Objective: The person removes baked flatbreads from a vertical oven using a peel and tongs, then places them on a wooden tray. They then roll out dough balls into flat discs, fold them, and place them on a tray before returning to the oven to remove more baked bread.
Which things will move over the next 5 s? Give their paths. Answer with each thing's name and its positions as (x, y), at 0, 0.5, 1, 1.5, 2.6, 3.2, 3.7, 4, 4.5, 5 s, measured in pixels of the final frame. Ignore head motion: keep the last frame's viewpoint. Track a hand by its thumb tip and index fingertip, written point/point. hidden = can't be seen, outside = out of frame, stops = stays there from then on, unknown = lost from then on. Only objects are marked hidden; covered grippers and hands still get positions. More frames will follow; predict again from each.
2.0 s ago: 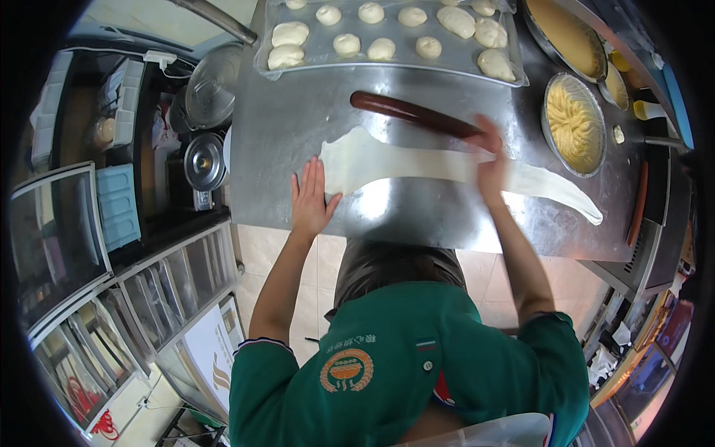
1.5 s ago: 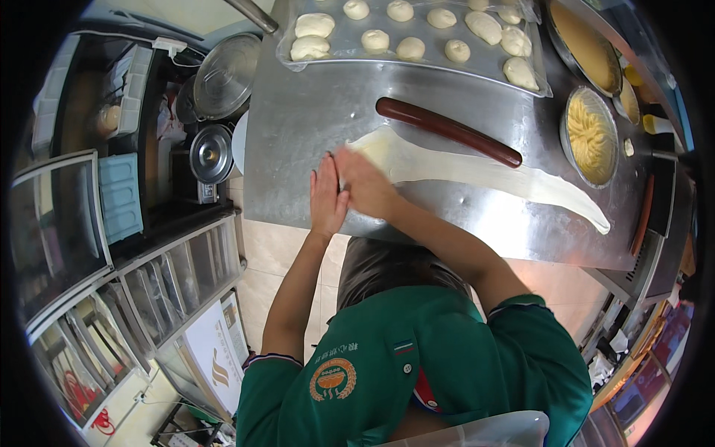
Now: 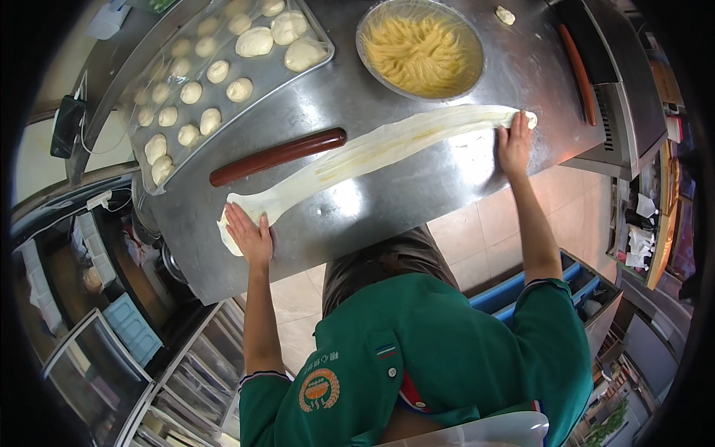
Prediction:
buttered dough piece: (374, 151) (351, 158) (352, 159) (384, 145) (405, 136) (389, 142) (384, 145) (375, 148) (363, 152) (355, 155)
left hand: (266, 216)/(233, 204) (272, 221)/(249, 202) (272, 228)/(234, 212) (323, 225)/(295, 190) (399, 166)/(384, 130) (460, 155)/(460, 117) (319, 201)/(292, 174) (281, 194)/(257, 172) (248, 226)/(221, 222) (247, 227)/(221, 222)
right hand: (496, 128)/(513, 111) (281, 241)/(269, 209) (432, 142)/(453, 108) (449, 142)/(457, 117) (481, 133)/(501, 115) (511, 133)/(511, 123) (504, 126)/(509, 107) (479, 140)/(482, 118) (493, 130)/(487, 118) (469, 137)/(465, 114)

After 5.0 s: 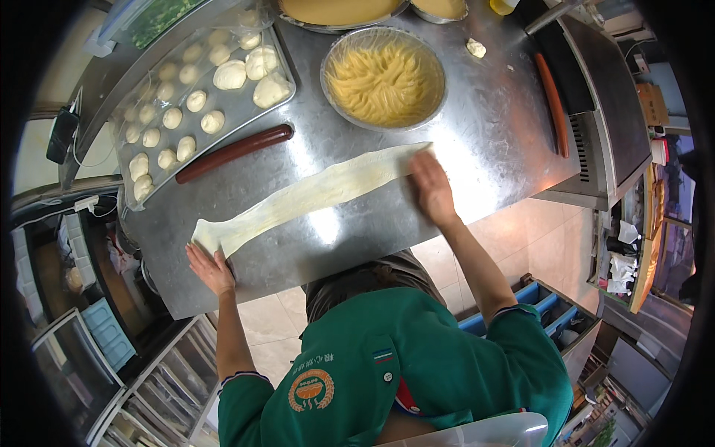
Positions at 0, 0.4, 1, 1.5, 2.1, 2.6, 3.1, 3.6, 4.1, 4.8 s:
buttered dough piece: (313, 191) (300, 197) (279, 208) (267, 215) (245, 227) (224, 239) (219, 243) (214, 245) (210, 251) (196, 271)
left hand: (215, 251)/(191, 244) (216, 252)/(191, 245) (218, 252)/(192, 246) (223, 251)/(195, 244) (250, 241)/(220, 213) (231, 256)/(214, 227) (226, 263)/(204, 237) (229, 269)/(204, 243) (232, 294)/(209, 264) (193, 264)/(176, 240)
right hand: (427, 174)/(423, 152) (420, 173)/(407, 160) (344, 231)/(328, 206) (335, 186)/(340, 171) (283, 210)/(282, 195) (230, 259)/(219, 232) (227, 233)/(221, 220) (216, 237)/(207, 228) (217, 248)/(206, 235) (204, 268)/(194, 253)

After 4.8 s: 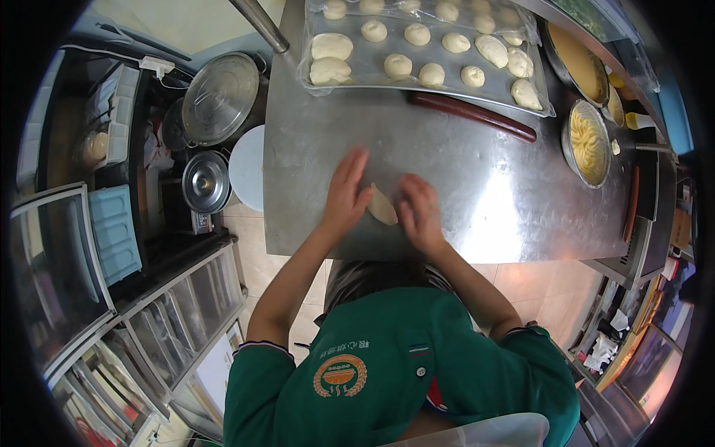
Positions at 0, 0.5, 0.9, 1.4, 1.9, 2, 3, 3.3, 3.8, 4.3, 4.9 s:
buttered dough piece: (382, 207) (387, 227) (399, 184) (399, 185) (419, 193) (413, 190) (410, 191) (418, 197) (454, 187) (455, 186) hidden
round dough bun: (431, 75) (431, 75) (431, 75) (431, 75) (431, 75) (431, 75) (431, 75) (431, 75) (431, 75) (431, 75) (439, 62)
left hand: (379, 196)/(366, 157) (376, 231)/(388, 210) (380, 190)/(387, 173) (383, 186)/(386, 187) (404, 195)/(403, 187) (412, 194)/(407, 187) (411, 183)/(414, 169) (424, 208)/(430, 184) (433, 169)/(436, 131) (449, 62)/(449, 39) (440, 68)/(440, 60)
right hand: (396, 208)/(396, 185) (430, 205)/(429, 194) (427, 192)/(425, 176) (421, 189)/(419, 183) (432, 201)/(431, 198) (422, 199)/(422, 197) (447, 198)/(448, 187) (449, 203)/(448, 191) (450, 199)/(458, 171) (453, 201)/(453, 180) (451, 204)/(448, 176)

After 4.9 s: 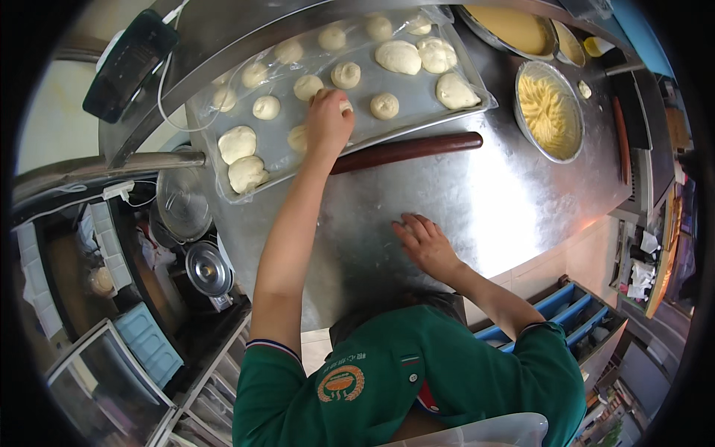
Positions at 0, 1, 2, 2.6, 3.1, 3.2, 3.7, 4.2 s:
buttered dough piece: hidden hidden (412, 237) (416, 234) (242, 132) stops
round dough bun: (342, 108) (353, 119) (349, 124) stops
oblong dough lump: (247, 173) (247, 173) (247, 173) (230, 261) (300, 271) (303, 267) (270, 295) (354, 259)
oblong dough lump: (237, 143) (237, 143) (237, 143) (234, 194) (281, 234) (281, 234) (283, 214) (437, 213)
left hand: (348, 112)/(344, 103) (361, 125)/(353, 100) (277, 126)/(259, 111) (233, 269)/(209, 268) (302, 274)/(276, 265) (314, 270)/(284, 258) (265, 295)/(255, 286) (369, 262)/(347, 232)
right hand: (411, 249)/(397, 226) (413, 246)/(400, 225) (416, 250)/(404, 225) (418, 247)/(401, 224) (239, 154)/(218, 141) (254, 193)/(228, 188) (299, 223)/(282, 207) (426, 234)/(434, 197)

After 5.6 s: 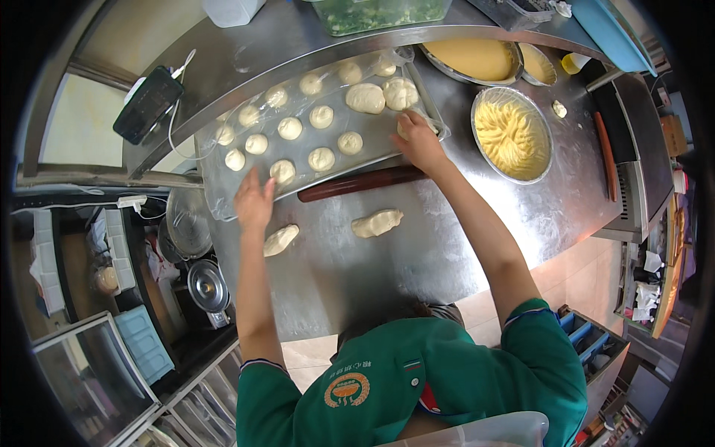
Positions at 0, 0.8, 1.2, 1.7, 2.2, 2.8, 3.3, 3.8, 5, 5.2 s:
oblong dough lump: (406, 126) (462, 219) (465, 205) (468, 188) (468, 188) (468, 188) (468, 188) hidden hidden hidden
oblong dough lump: (365, 98) (357, 94) (330, 272) (256, 252) (241, 249) (241, 249) (241, 249) hidden hidden hidden
oblong dough lump: (400, 93) (400, 93) (400, 93) (443, 135) (432, 220) (479, 246) (488, 248) hidden hidden hidden
left hand: (272, 184)/(254, 175) (355, 94)/(352, 87) (349, 284)/(337, 259) (271, 250)/(257, 243) (300, 244)/(282, 221) (299, 266)/(278, 249) (514, 300)/(512, 284) (590, 293)/(586, 283) (657, 248)/(655, 251) (650, 228)/(646, 227)
right hand: (399, 136)/(403, 120) (442, 237)/(456, 203) (402, 142)/(403, 116) (431, 143)/(433, 132) (420, 219)/(438, 189) (463, 247)/(471, 236) (524, 332)/(536, 317) (555, 354)/(552, 357) (651, 266)/(656, 261) (654, 269)/(658, 268)

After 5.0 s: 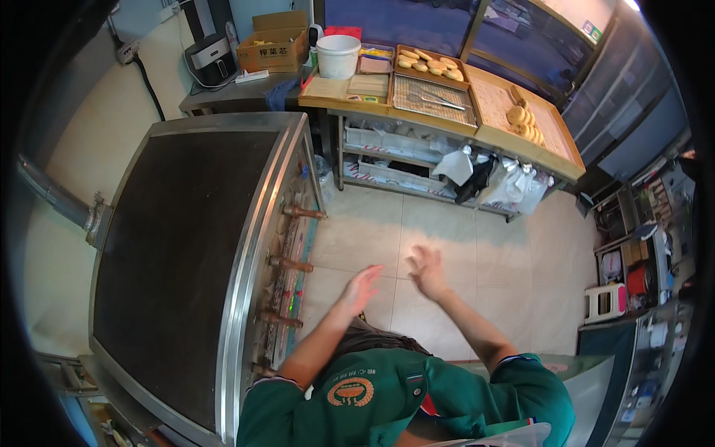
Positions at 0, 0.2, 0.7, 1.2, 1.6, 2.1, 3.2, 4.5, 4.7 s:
metal tongs: (436, 102) (436, 102) (434, 105) (416, 107) (364, 240) (344, 297) (416, 153) (407, 165) (391, 268)
wire oven rack with wooden handle: (277, 318) (277, 318) (277, 318) (277, 318) (271, 319) (322, 329) (331, 335) (270, 329) (279, 324)
left hand: (367, 270)/(379, 268) (331, 259)/(332, 259) (363, 292)/(347, 294) (326, 319)/(311, 336) (292, 317)/(296, 321) (388, 329)/(395, 332) (401, 335)/(403, 336) (279, 326)/(283, 336) (275, 355)/(260, 377)
right hand: (412, 278)/(408, 261) (447, 223)/(450, 206) (455, 117)/(450, 105) (420, 125)/(423, 114) (397, 239)/(389, 232) (364, 284)/(366, 286) (417, 152)/(413, 158) (415, 165)/(411, 171) (414, 264)/(411, 265)

